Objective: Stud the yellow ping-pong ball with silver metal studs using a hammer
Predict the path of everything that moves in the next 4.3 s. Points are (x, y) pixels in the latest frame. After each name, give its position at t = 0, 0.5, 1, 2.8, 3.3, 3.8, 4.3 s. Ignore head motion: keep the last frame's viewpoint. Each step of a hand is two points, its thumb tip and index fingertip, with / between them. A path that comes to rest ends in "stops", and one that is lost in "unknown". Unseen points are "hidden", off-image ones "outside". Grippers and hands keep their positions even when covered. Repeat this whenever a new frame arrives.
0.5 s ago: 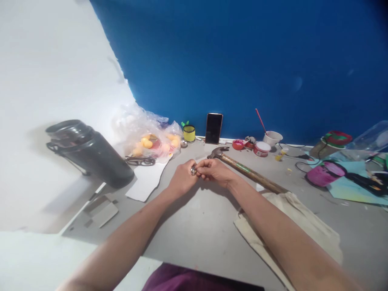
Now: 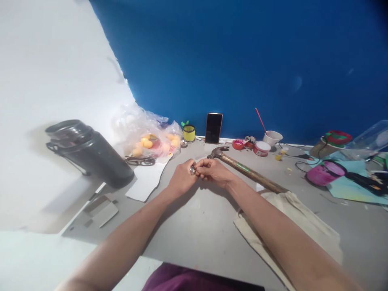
yellow ping-pong ball with silver studs: (193, 169) (192, 169) (191, 171) (191, 165) (182, 160) stops
claw hammer with wooden handle: (249, 173) (249, 173) (249, 173) (251, 172) (245, 162) (233, 161) (235, 160)
left hand: (198, 173)/(195, 173) (196, 173)/(193, 174) (194, 174)/(193, 175) (202, 170)/(198, 165) (191, 163)/(190, 161) stops
right hand: (194, 171)/(197, 170) (195, 172)/(197, 172) (198, 172)/(196, 172) (219, 160)/(226, 155) (218, 150)/(222, 146) (206, 153)/(207, 150) (205, 154)/(207, 154)

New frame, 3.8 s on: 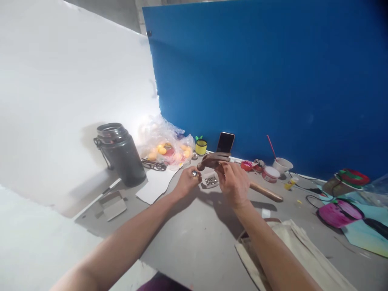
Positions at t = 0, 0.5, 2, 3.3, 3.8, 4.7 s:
claw hammer with wooden handle: (242, 180) (244, 179) (257, 197) stops
right hand: (217, 169)/(218, 166) (216, 169)/(217, 170) (218, 173)/(217, 175) (212, 181)/(211, 182) (212, 180)/(212, 182) (208, 176)/(205, 176)

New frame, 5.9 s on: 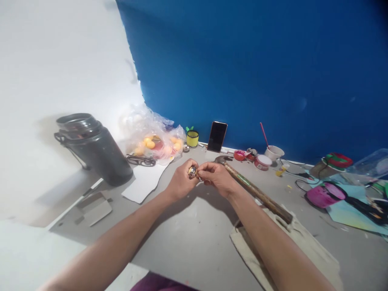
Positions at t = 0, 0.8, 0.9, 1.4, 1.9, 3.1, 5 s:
yellow ping-pong ball with silver studs: (192, 172) (192, 173) (192, 173) (193, 173) (191, 173) (192, 174) (185, 165)
claw hammer with wooden handle: (252, 188) (252, 188) (252, 188) (252, 188) (252, 188) (252, 188) (239, 170)
left hand: (200, 176)/(197, 172) (200, 175)/(195, 174) (199, 175)/(194, 174) (198, 177)/(195, 173) (196, 178)/(195, 174) (195, 175)/(193, 172) (196, 170)/(191, 165)
right hand: (196, 173)/(199, 173) (194, 176)/(199, 176) (194, 174)/(198, 176) (196, 175)/(198, 176) (194, 175)/(197, 176) (192, 175)/(196, 176) (210, 160)/(210, 158)

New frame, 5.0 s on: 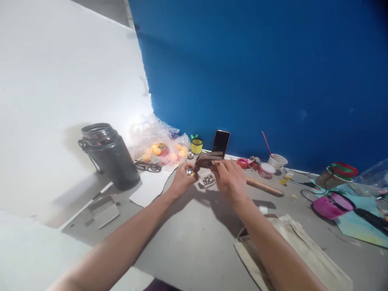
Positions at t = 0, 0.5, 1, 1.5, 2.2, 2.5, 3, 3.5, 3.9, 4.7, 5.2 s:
yellow ping-pong ball with silver studs: (190, 171) (191, 172) (190, 172) (188, 170) (189, 168) (192, 169) (195, 168) (196, 174) (198, 179) stops
claw hammer with wooden handle: (242, 177) (261, 194) (259, 195) stops
left hand: (201, 176)/(195, 171) (192, 160)/(195, 170) (188, 156)/(193, 169) (183, 153)/(191, 167) (178, 157)/(193, 163) (182, 156)/(196, 162) (202, 171)/(198, 161) (200, 181)/(202, 173) (203, 184)/(200, 181) (201, 186)/(197, 184) (199, 183)/(196, 182)
right hand: (214, 166)/(214, 164) (233, 174)/(234, 171) (232, 173)/(233, 171) (203, 182)/(205, 182) (204, 182)/(204, 184) (206, 181)/(205, 184) (211, 173)/(208, 176) (208, 171)/(208, 173) (203, 179)/(205, 180) (201, 184)/(202, 183) (200, 183)/(201, 183)

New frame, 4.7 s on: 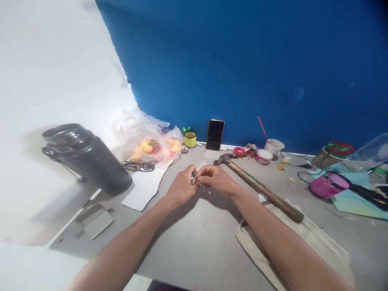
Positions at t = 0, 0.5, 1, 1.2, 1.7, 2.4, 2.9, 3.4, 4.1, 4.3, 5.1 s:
yellow ping-pong ball with silver studs: (193, 178) (193, 176) (193, 176) (193, 174) (193, 173) (186, 168) (185, 167) (185, 167) (184, 168) (186, 166) (181, 168)
claw hammer with wooden handle: (256, 184) (256, 184) (256, 184) (256, 184) (256, 184) (260, 182) (238, 172) (237, 174) (242, 178) (257, 175) (273, 194)
left hand: (197, 182)/(193, 181) (195, 179)/(193, 179) (188, 178)/(192, 176) (187, 178)/(191, 177) (195, 174)/(194, 171) (190, 173)/(191, 163) (190, 172)/(190, 168) (188, 171)/(188, 164) (192, 170)/(186, 153) (194, 171)/(188, 161) (191, 161)/(190, 168)
right hand: (197, 180)/(198, 180) (196, 180)/(197, 180) (194, 180)/(195, 181) (193, 180)/(195, 181) (203, 168)/(204, 168) (230, 163)/(233, 158) (211, 164)/(211, 160) (213, 165)/(213, 161) (213, 165)/(214, 159) (229, 158)/(231, 156) (223, 149)/(211, 149)

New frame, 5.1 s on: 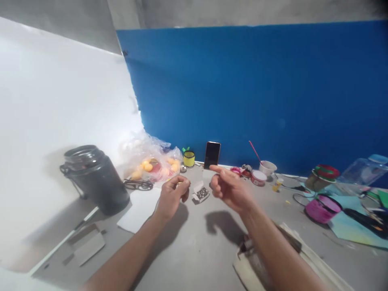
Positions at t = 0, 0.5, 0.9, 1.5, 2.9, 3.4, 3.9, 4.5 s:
yellow ping-pong ball with silver studs: (180, 187) (175, 197) (178, 188) hidden (190, 188) (195, 191) (193, 192) (193, 193)
left hand: (190, 180)/(189, 186) (184, 186)/(192, 178) (188, 181)/(193, 177) (198, 190)/(198, 196) (200, 192)/(198, 185) (204, 197)/(199, 185) (202, 198)/(199, 186) (201, 198)/(195, 187)
right hand: (219, 170)/(208, 169) (210, 183)/(192, 173) (215, 176)/(200, 169) (212, 187)/(212, 189) (206, 187)/(206, 186) (206, 188)/(206, 186) (209, 185)/(210, 185) (205, 188)/(206, 188)

